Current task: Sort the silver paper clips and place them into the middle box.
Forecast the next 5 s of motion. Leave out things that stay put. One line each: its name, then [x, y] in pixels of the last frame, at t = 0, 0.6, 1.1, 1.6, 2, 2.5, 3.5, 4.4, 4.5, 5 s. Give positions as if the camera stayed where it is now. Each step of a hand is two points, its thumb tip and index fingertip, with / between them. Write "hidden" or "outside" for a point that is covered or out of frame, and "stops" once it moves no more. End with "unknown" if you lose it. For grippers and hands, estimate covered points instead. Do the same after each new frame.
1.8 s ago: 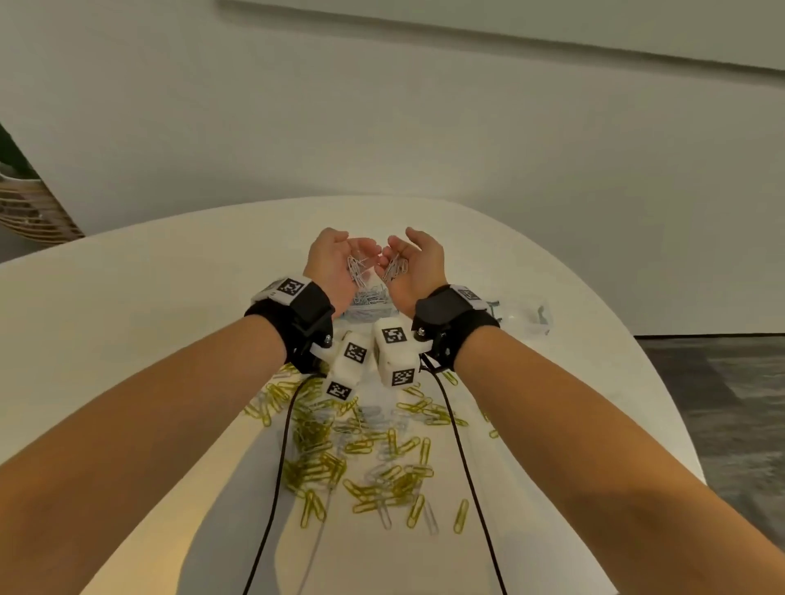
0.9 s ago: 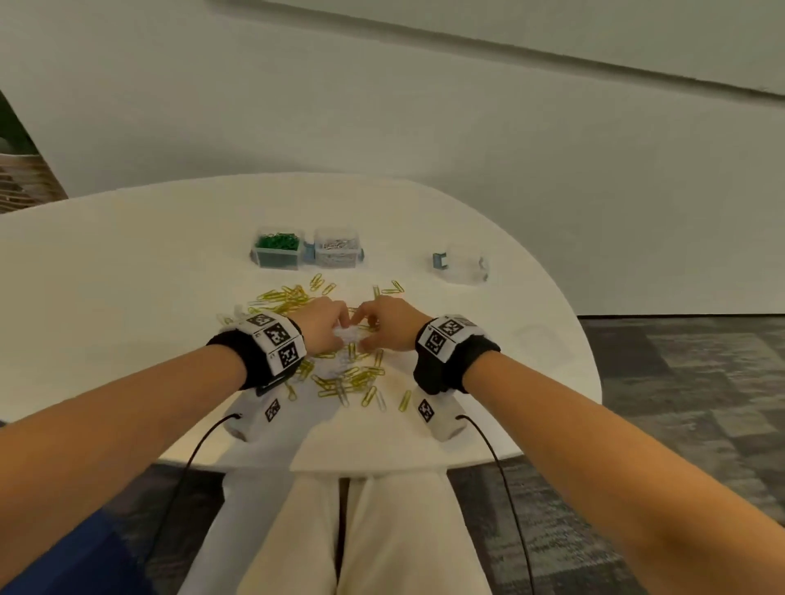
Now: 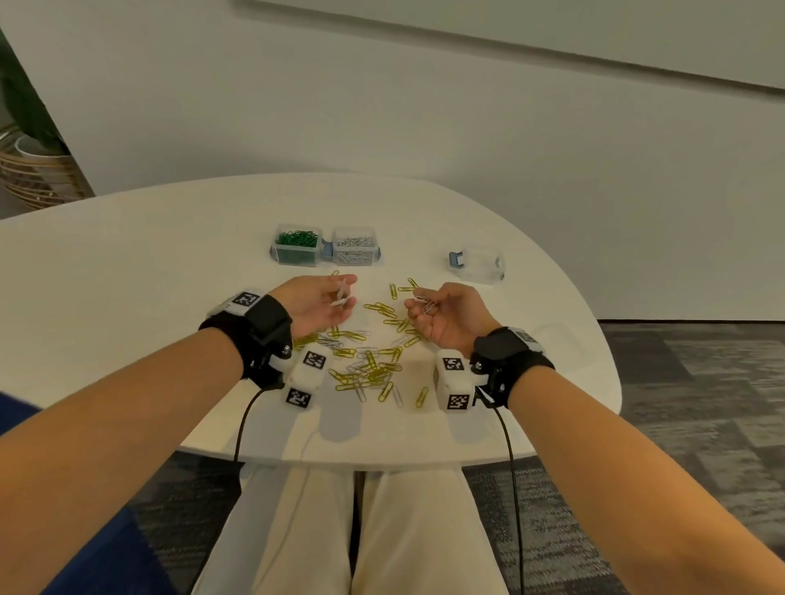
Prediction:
bunch of silver paper clips: [341, 296] hidden hidden [324, 315] [338, 313] [338, 307] hidden [298, 324] [302, 322] [312, 324]
left hand: [346, 283]/[355, 281] [367, 333]/[363, 327] [344, 306]/[345, 309] [344, 303]/[343, 303] [338, 304]/[351, 298] [349, 307]/[357, 303] [335, 337]/[332, 334] [311, 302]/[310, 307] [322, 297]/[318, 311] [337, 347]/[332, 342]
right hand: [423, 298]/[414, 297] [412, 301]/[420, 304] [371, 350]/[371, 339] [369, 331]/[385, 336] [394, 324]/[381, 336] [398, 356]/[409, 362] [375, 332]/[391, 341] [356, 364]/[368, 358] [359, 359]/[375, 362] [386, 321]/[383, 336]

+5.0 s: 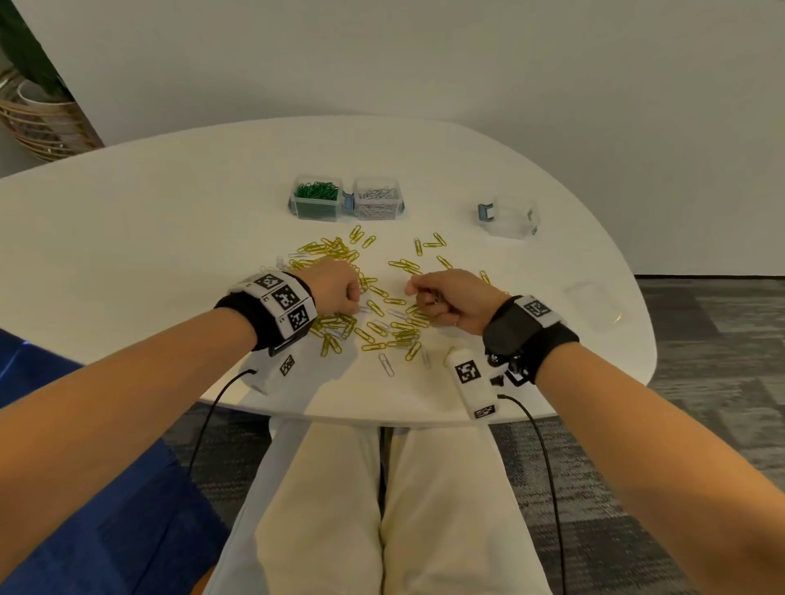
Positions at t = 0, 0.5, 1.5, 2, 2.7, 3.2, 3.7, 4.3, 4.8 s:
bunch of silver paper clips: [336, 282] [347, 284] [349, 297] hidden hidden [361, 308] [373, 286] [388, 257] hidden
bunch of silver paper clips: hidden hidden hidden hidden hidden [455, 295] [474, 304] [394, 294] [389, 221]
left hand: [362, 305]/[356, 300] [359, 269]/[358, 276] [358, 279]/[358, 281] [396, 370]/[388, 360] [374, 314]/[366, 306] [374, 291]/[377, 303] [401, 364]/[393, 358] [392, 215]/[411, 240] [369, 146]/[406, 164]
right hand: [412, 279]/[409, 295] [397, 294]/[410, 305] [432, 339]/[445, 341] [410, 318]/[410, 337] [418, 340]/[425, 333] [446, 276]/[444, 287] [454, 266]/[454, 289] [382, 253]/[378, 267] unknown

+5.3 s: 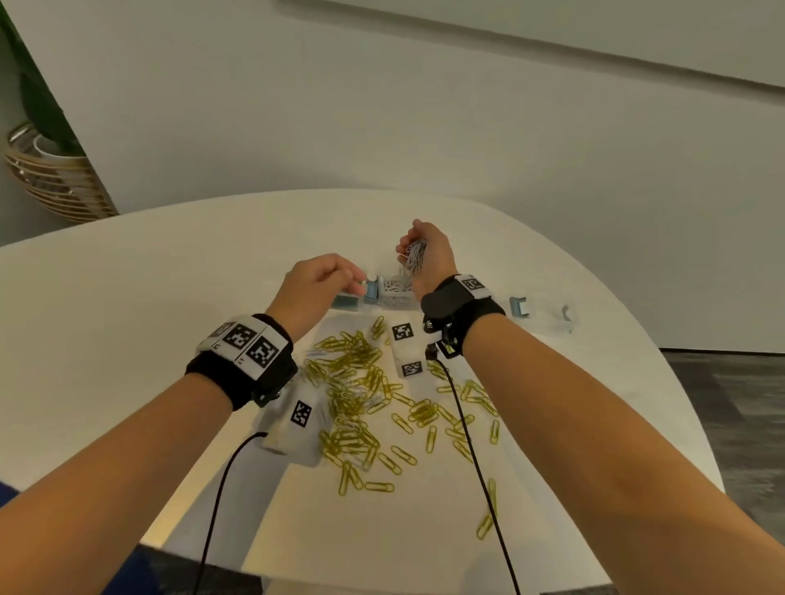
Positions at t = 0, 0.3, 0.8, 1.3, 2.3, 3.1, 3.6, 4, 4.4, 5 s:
bunch of silver paper clips: hidden hidden hidden hidden hidden hidden [266, 370] [276, 366] [286, 361] hidden
left hand: [348, 272]/[365, 279] [332, 347]/[329, 333] [320, 396]/[321, 359] [319, 394]/[318, 359] [286, 367]/[286, 365] [296, 371]/[278, 372] [268, 355]/[274, 354] [318, 400]/[305, 388] [314, 371]/[309, 372] [362, 391]/[356, 379]
right hand: [414, 227]/[412, 237] [411, 238]/[396, 241] [411, 348]/[409, 334] [409, 327]/[410, 326] [399, 349]/[388, 349] [298, 382]/[309, 361] [302, 348]/[309, 351] [357, 317]/[366, 329] [380, 375]/[387, 380] [432, 373]/[427, 367]

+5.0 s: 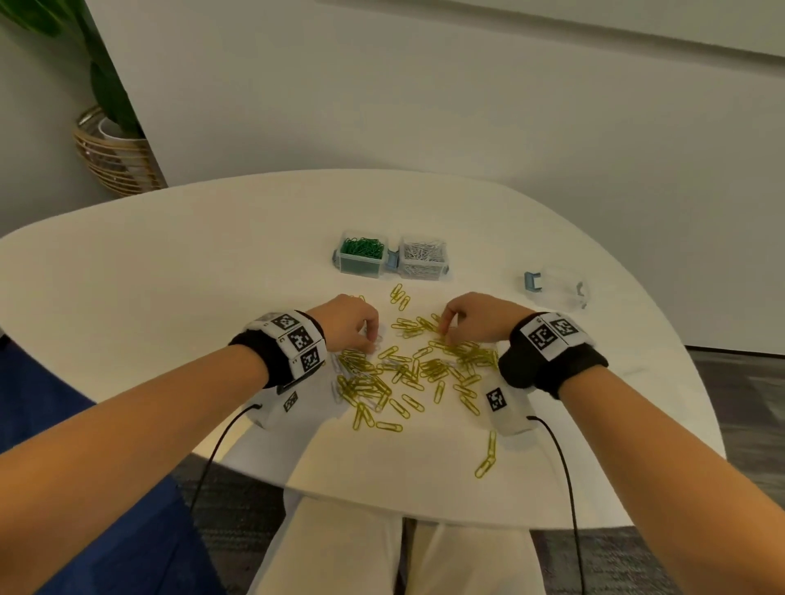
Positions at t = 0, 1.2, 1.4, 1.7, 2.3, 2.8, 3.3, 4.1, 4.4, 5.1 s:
bunch of silver paper clips: hidden [407, 315] [408, 304] [409, 288] [411, 257] hidden hidden hidden hidden hidden
bunch of silver paper clips: hidden hidden hidden hidden [508, 261] [445, 225] hidden hidden hidden hidden
left hand: [379, 346]/[374, 336] [420, 306]/[429, 311] [460, 352]/[450, 347] [459, 357]/[449, 352] [405, 255]/[426, 240] [414, 192]/[433, 203] [409, 269]/[407, 265] [339, 341]/[356, 336] [327, 360]/[335, 349] [339, 354]/[343, 337]
right hand: [443, 334]/[439, 330] [461, 336]/[467, 336] [493, 301]/[504, 310] [496, 331]/[499, 333] [505, 253]/[508, 260] [467, 192]/[437, 195] [420, 245]/[410, 240] [433, 350]/[423, 344] [394, 361]/[399, 360] [432, 382]/[434, 377]

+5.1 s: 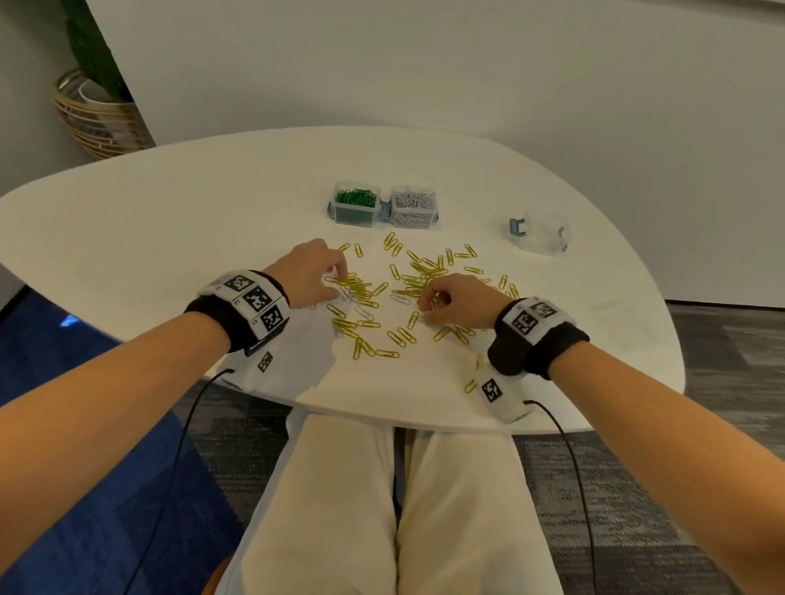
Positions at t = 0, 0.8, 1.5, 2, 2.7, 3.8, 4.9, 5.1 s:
bunch of silver paper clips: hidden hidden hidden hidden hidden hidden [375, 264] [405, 228]
left hand: [338, 293]/[341, 278] [343, 273]/[341, 276] [341, 291]/[338, 289] [306, 278]/[308, 289] [318, 295]/[310, 301] [336, 330]/[316, 328] [403, 210]/[405, 215] [411, 194]/[425, 200]
right hand: [425, 316]/[426, 312] [392, 299]/[402, 298] [359, 312]/[377, 316] [354, 284]/[361, 293] [350, 300]/[364, 305] [371, 278]/[375, 287] [381, 224]/[351, 250] [403, 206]/[393, 198]

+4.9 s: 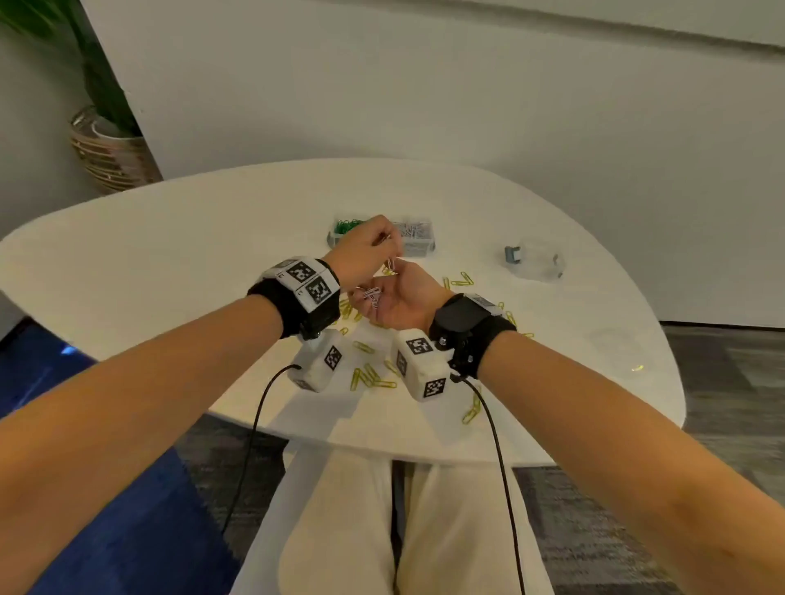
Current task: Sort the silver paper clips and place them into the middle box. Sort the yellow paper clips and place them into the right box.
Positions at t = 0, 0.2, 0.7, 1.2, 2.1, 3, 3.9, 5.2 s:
bunch of silver paper clips: [373, 294] [402, 258] [413, 222] [412, 233] hidden hidden hidden hidden
pile of yellow paper clips: [386, 343] [386, 343] [386, 343] [386, 343] [386, 343] [456, 285] [452, 292] [416, 292]
left hand: [399, 243]/[401, 248] [407, 227]/[420, 233] [402, 230]/[400, 209] [408, 234]/[408, 218] [344, 296]/[306, 281] [407, 301]/[382, 261] [417, 319]/[407, 282] [393, 309]/[404, 288]
right hand: [379, 256]/[349, 281] [400, 238]/[390, 230] [421, 198]/[409, 196] [422, 232]/[414, 225] [463, 285]/[477, 268] [465, 313]/[494, 290] [420, 295]/[425, 288] [425, 241]/[427, 240]

